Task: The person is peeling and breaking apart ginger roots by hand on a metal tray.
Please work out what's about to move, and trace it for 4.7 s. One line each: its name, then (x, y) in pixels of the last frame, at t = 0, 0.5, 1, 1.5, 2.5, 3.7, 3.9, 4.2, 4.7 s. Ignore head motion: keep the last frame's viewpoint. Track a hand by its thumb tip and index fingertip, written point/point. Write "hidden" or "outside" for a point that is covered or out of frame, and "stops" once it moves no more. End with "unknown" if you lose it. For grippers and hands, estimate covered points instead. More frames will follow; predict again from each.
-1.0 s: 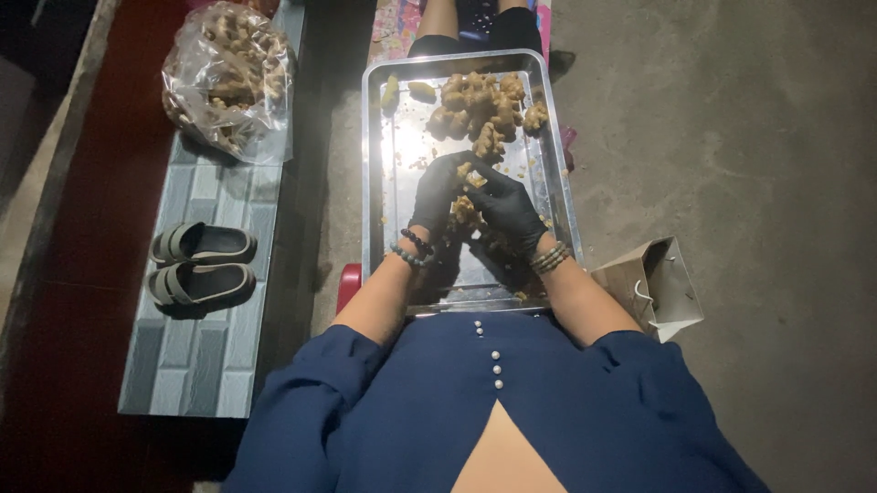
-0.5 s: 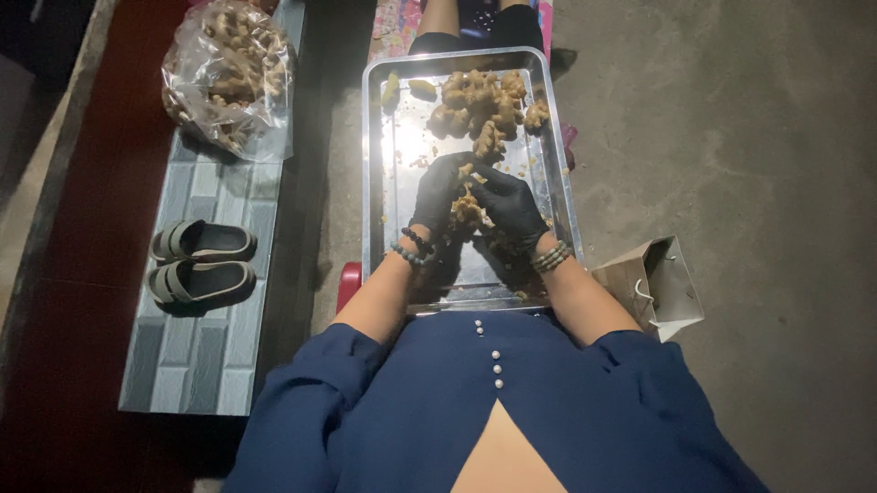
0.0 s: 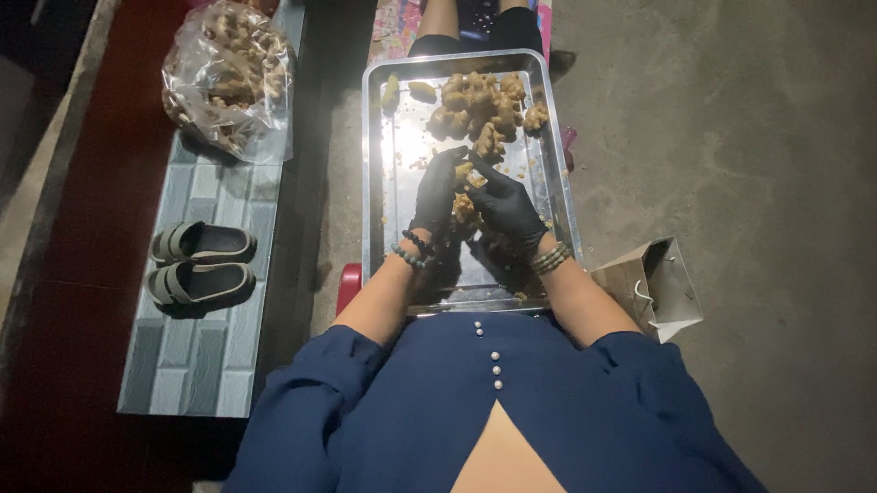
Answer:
small metal peeler: (476, 179) (472, 166) (477, 188) (479, 185) (482, 182) (478, 170) (479, 168) (475, 171) (488, 167)
left hand: (453, 156)/(458, 145) (470, 173)/(462, 155) (459, 168)/(456, 153) (463, 170)/(462, 157) (451, 167)/(460, 153) (467, 173)/(458, 153) (463, 171)/(459, 154) (453, 167)/(457, 155) (468, 196)/(466, 162)
right hand: (468, 194)/(477, 163) (479, 184)/(477, 170) (468, 201)/(476, 170) (475, 196)/(482, 168) (477, 195)/(481, 161) (484, 187)/(484, 174) (485, 186)/(484, 170) (483, 189)/(484, 172) (495, 180)/(493, 160)

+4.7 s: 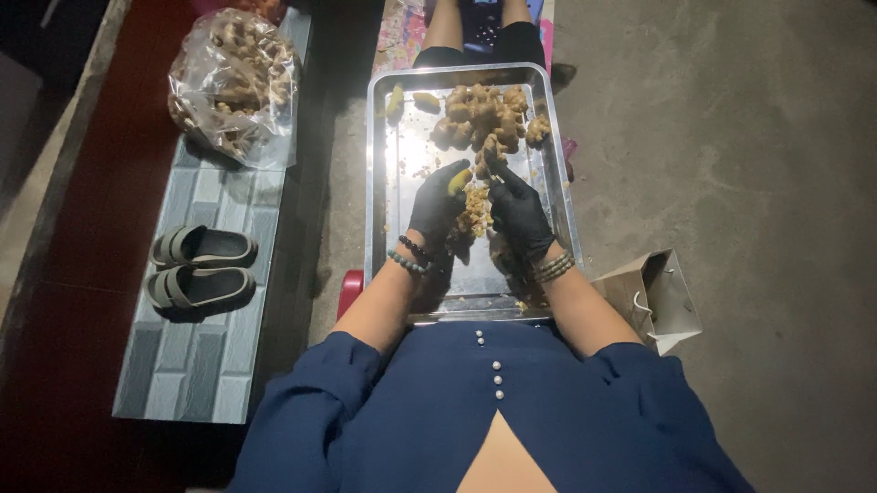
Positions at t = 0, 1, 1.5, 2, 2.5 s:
small metal peeler: (489, 170) (481, 172) (475, 172) (474, 188) (477, 174)
left hand: (468, 198)/(466, 164) (462, 195)/(467, 163) (467, 201)/(463, 164) (463, 176)/(454, 152) (460, 175)/(454, 157)
right hand: (495, 182)/(494, 162) (488, 187)/(487, 176) (486, 189)/(483, 172) (469, 197)/(472, 173) (485, 189)/(482, 174)

